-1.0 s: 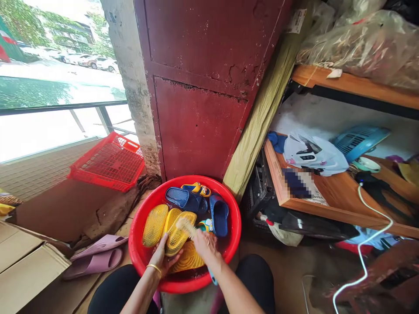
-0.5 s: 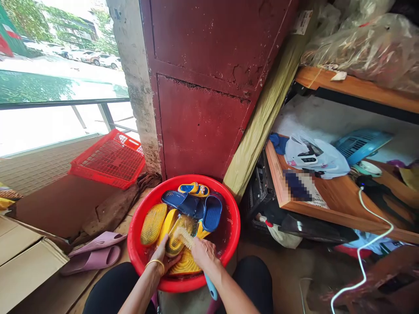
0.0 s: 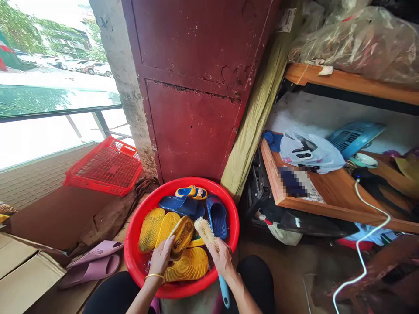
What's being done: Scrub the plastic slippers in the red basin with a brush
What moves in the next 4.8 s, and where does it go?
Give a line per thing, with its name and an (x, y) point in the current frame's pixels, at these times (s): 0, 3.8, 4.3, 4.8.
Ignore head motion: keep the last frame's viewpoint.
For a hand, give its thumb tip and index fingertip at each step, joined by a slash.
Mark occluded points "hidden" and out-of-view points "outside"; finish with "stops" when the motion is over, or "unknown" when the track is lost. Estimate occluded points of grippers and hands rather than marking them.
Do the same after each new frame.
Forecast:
scrub brush with light blue handle: (214, 255) (194, 257) (188, 264) (193, 255)
yellow slipper with blue insole: (181, 235) (155, 227) stops
dark blue plastic slipper: (217, 217) (177, 243) stops
left hand: (173, 238)/(174, 237) (182, 238)/(193, 241) (177, 241)/(187, 243) (179, 240)/(191, 246)
right hand: (213, 244)/(211, 248) (197, 255)/(195, 250) (190, 297)/(178, 278) (197, 276)/(196, 262)

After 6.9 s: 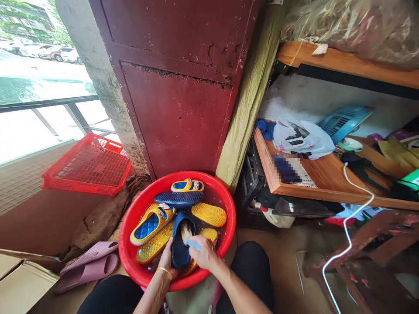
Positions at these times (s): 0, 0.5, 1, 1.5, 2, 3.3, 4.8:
scrub brush with light blue handle: (190, 240) (190, 233) (205, 276) (190, 227) (191, 229) (192, 227) (204, 227)
dark blue plastic slipper: (181, 239) (180, 237) (180, 231) (181, 225) (183, 228) (187, 237) (188, 228)
right hand: (191, 248)/(187, 244) (193, 241)/(188, 236) (219, 290)/(208, 278) (192, 248)/(186, 242) (192, 249)/(187, 246) (195, 243)/(189, 239) (207, 238)/(203, 230)

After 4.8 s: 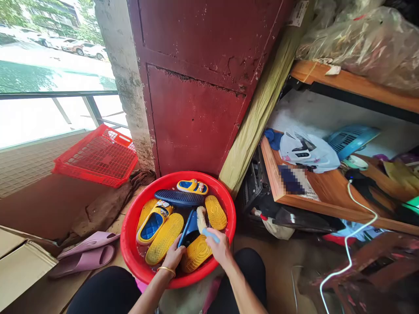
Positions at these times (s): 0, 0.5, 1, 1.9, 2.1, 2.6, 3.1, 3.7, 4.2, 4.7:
scrub brush with light blue handle: (206, 229) (206, 233) (212, 231) (216, 232) (211, 235) (204, 244) (200, 226) (200, 227) (204, 226) (193, 227)
dark blue plastic slipper: (189, 229) (191, 229) (181, 237) (186, 236) (188, 235) (185, 233) (186, 236) stops
left hand: (183, 251)/(184, 233) (185, 252)/(189, 232) (177, 235)/(176, 227) unknown
right hand: (208, 240)/(204, 232) (207, 244)/(202, 236) (219, 238)/(218, 233) (221, 239)/(220, 233) (216, 250)/(216, 240) (209, 273)/(201, 254) (201, 252)/(194, 241) (204, 247)/(196, 236) (206, 250)/(200, 234) (196, 258)/(188, 244)

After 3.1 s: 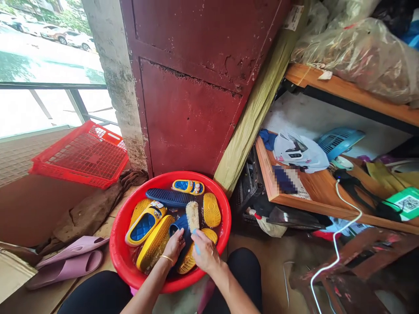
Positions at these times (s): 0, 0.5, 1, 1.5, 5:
scrub brush with light blue handle: (194, 227) (195, 228) (199, 227) (188, 229) (194, 262)
left hand: (183, 228)/(186, 230) (183, 227)/(187, 229) (183, 228)/(179, 226) (176, 224)/(182, 221) (176, 234)/(177, 232)
right hand: (195, 254)/(188, 243) (199, 249)/(191, 238) (200, 251)/(194, 235) (190, 261)/(182, 247) (199, 284)/(190, 279)

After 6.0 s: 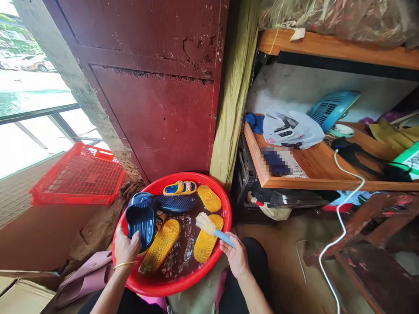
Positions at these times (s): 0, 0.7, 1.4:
dark blue plastic slipper: (175, 203) (175, 195) (174, 244)
left hand: (139, 228)/(125, 218) (186, 207)/(188, 201) (180, 209)/(182, 212)

